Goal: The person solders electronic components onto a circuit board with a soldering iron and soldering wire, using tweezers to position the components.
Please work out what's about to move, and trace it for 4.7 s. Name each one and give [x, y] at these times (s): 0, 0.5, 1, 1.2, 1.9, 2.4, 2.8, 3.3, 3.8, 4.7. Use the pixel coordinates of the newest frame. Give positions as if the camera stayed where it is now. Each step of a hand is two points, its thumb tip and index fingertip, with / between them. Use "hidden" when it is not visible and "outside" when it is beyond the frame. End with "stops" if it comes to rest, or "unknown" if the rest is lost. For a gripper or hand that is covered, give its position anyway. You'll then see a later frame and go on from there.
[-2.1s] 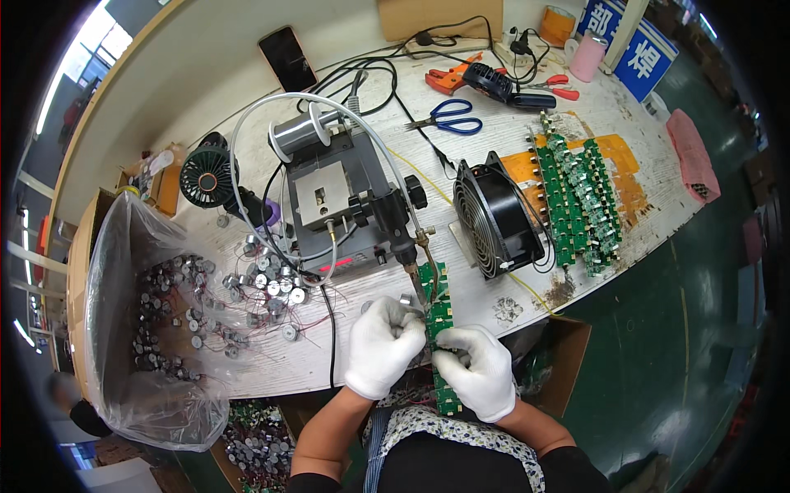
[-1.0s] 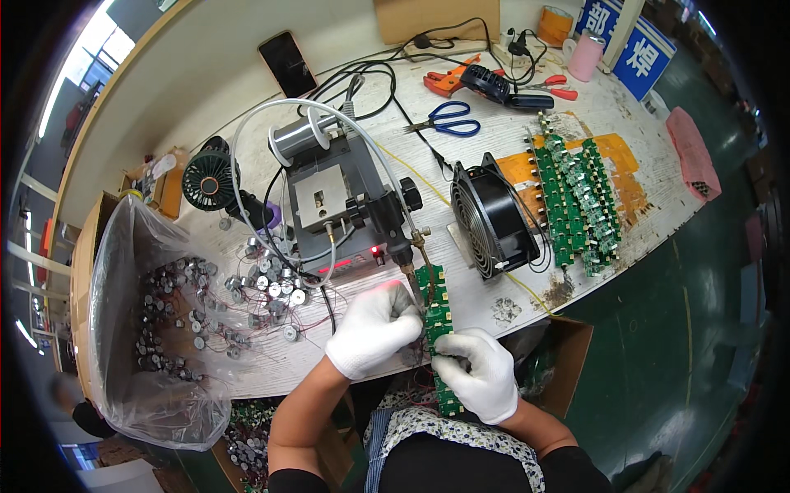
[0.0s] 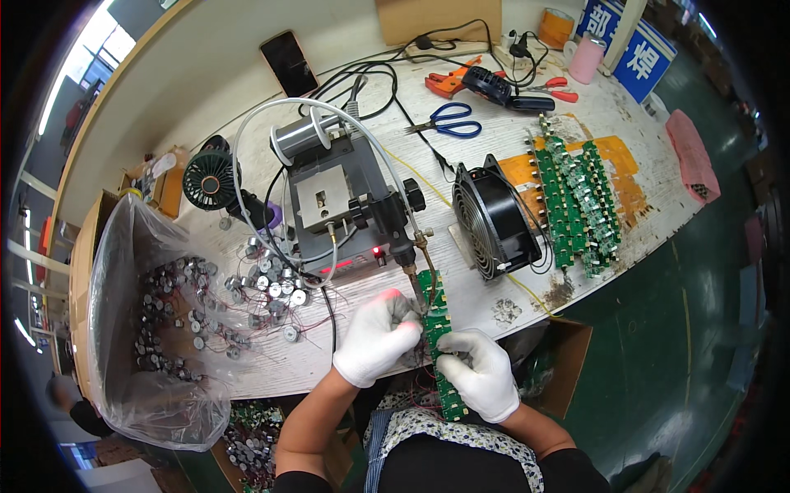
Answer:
small silver motor with wire leads: hidden hidden hidden hidden [303, 322] [320, 323] [333, 323] [366, 327] [401, 331] hidden
left hand: [416, 325]/[410, 324] [418, 324]/[414, 319] [418, 321]/[413, 320] [418, 323]/[413, 322] [313, 323]/[304, 322] [345, 314]/[336, 312] [352, 321]/[348, 317] [413, 351]/[407, 343] [416, 342]/[409, 338] [411, 320]/[411, 321]

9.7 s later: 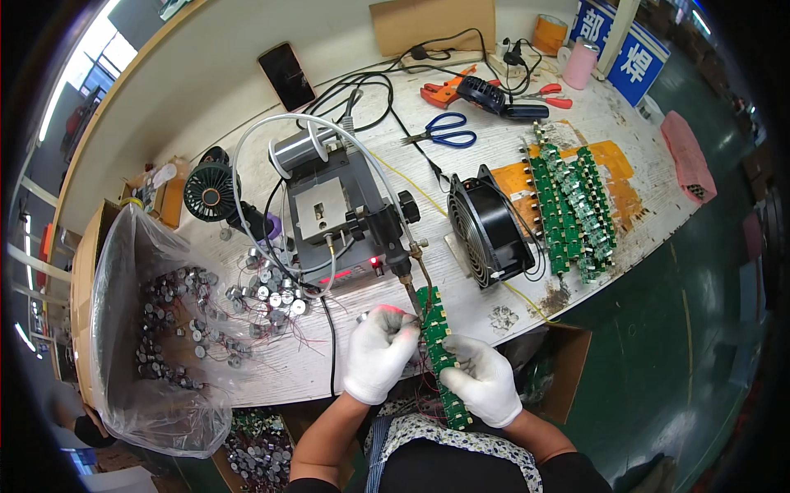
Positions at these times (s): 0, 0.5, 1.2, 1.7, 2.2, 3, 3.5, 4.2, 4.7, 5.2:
right hand: [445, 372]/[444, 341] [444, 374]/[447, 343] [444, 375]/[444, 345] [446, 378]/[447, 347] [448, 382]/[448, 351] [446, 381]/[450, 350] [445, 382]/[448, 350] [442, 368]/[458, 321] [442, 353]/[449, 309] [449, 318]/[449, 299]

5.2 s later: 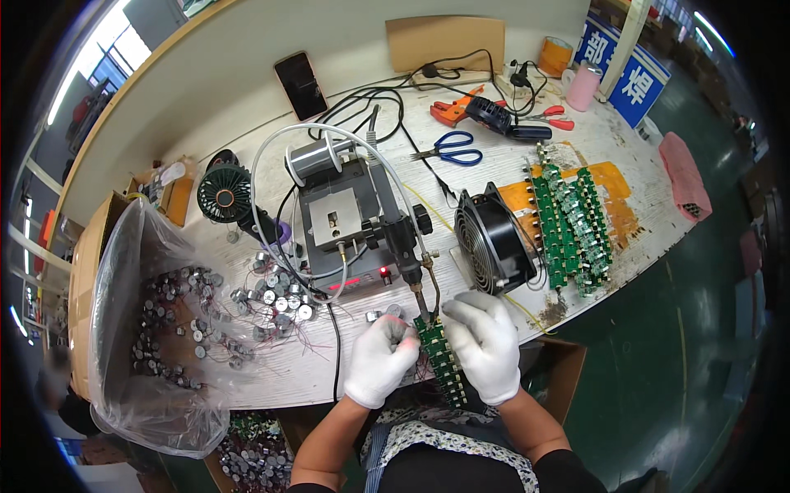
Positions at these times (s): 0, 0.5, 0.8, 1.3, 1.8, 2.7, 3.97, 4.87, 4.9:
green circuit board strip: [442, 360] [440, 358] [439, 358] [440, 358] [440, 358] [438, 359] [454, 381] stops
small silver motor with wire leads: [373, 316] [372, 313] [372, 313] [372, 313] [372, 313] [372, 314] [387, 329] stops
right hand: [453, 327]/[453, 308] [442, 320]/[446, 306] [440, 319]/[444, 305] [487, 319]/[523, 294] [488, 285]/[551, 249] [453, 333]/[457, 315] [450, 372]/[460, 335] stops

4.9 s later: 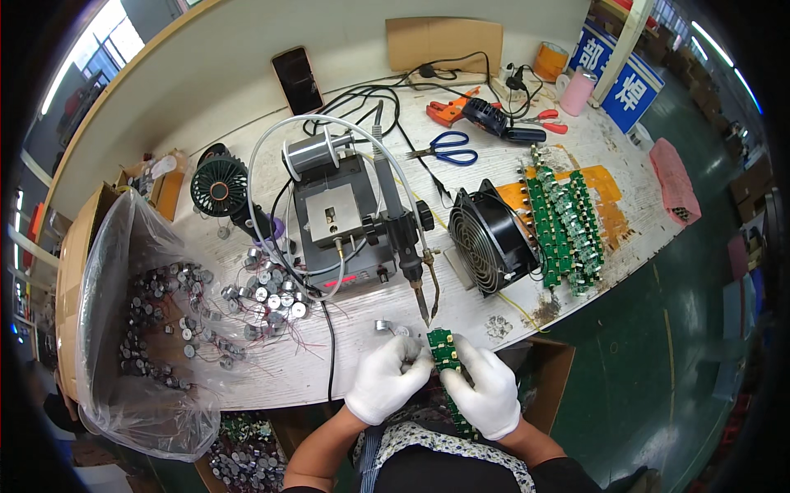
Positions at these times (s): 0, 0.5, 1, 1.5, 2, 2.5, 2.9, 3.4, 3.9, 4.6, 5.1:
small silver motor with wire leads: hidden hidden hidden hidden hidden [317, 334] [401, 334] [402, 339] [400, 341] [403, 341] [386, 312]
left hand: [430, 356]/[420, 359] [420, 350]/[412, 353] [414, 347]/[413, 348] [308, 354]/[305, 350] [308, 354]/[310, 344] [312, 339]/[313, 331] [403, 353]/[398, 348] [413, 353]/[404, 353] [415, 351]/[408, 346] [411, 347]/[405, 340] [414, 339]/[408, 342]
right hand: [451, 371]/[458, 336] [442, 366]/[447, 330] [437, 363]/[441, 322] [449, 358]/[453, 325] [451, 358]/[455, 324] [455, 363]/[464, 326] [441, 367]/[444, 334] [441, 369]/[441, 337] [438, 370]/[433, 341] [442, 371]/[442, 344] [438, 365]/[441, 339]

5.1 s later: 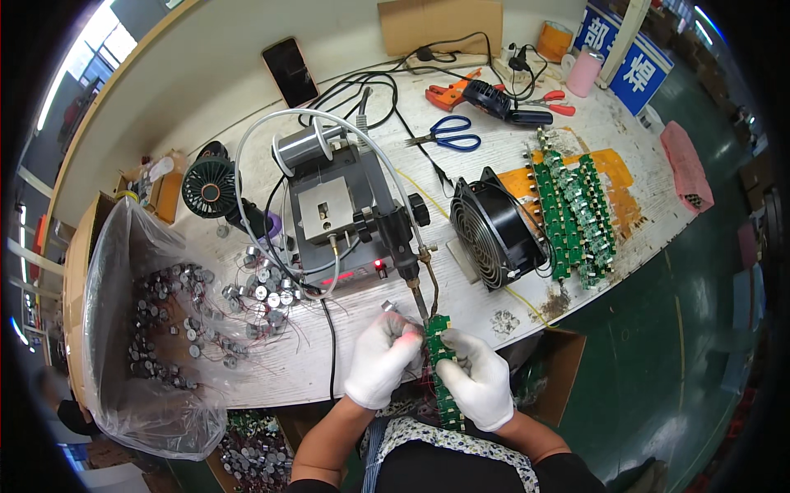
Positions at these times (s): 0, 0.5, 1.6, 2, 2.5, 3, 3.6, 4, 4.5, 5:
green circuit board strip: [444, 372] [443, 369] [441, 369] [444, 371] [443, 374] [443, 375] [444, 375] [447, 377] [434, 399] [422, 429]
small silver motor with wire leads: [388, 308] [387, 306] [388, 306] [390, 307] [388, 306] [388, 307] [388, 305] [389, 307] [408, 340] [409, 375]
left hand: [416, 336]/[411, 339] [418, 326]/[413, 335] [420, 327]/[415, 333] [420, 329]/[416, 334] [417, 327]/[415, 331] [420, 329]/[414, 333] [419, 330]/[413, 333] [419, 336]/[413, 339] [404, 393]/[405, 387] [378, 383]/[375, 378]
right hand: [442, 362]/[445, 335] [441, 357]/[446, 331] [440, 358]/[445, 333] [441, 361]/[446, 336] [443, 366]/[447, 339] [441, 366]/[448, 342] [442, 364]/[447, 339] [446, 364]/[448, 336] [445, 410]/[449, 386] [434, 443]/[430, 426]

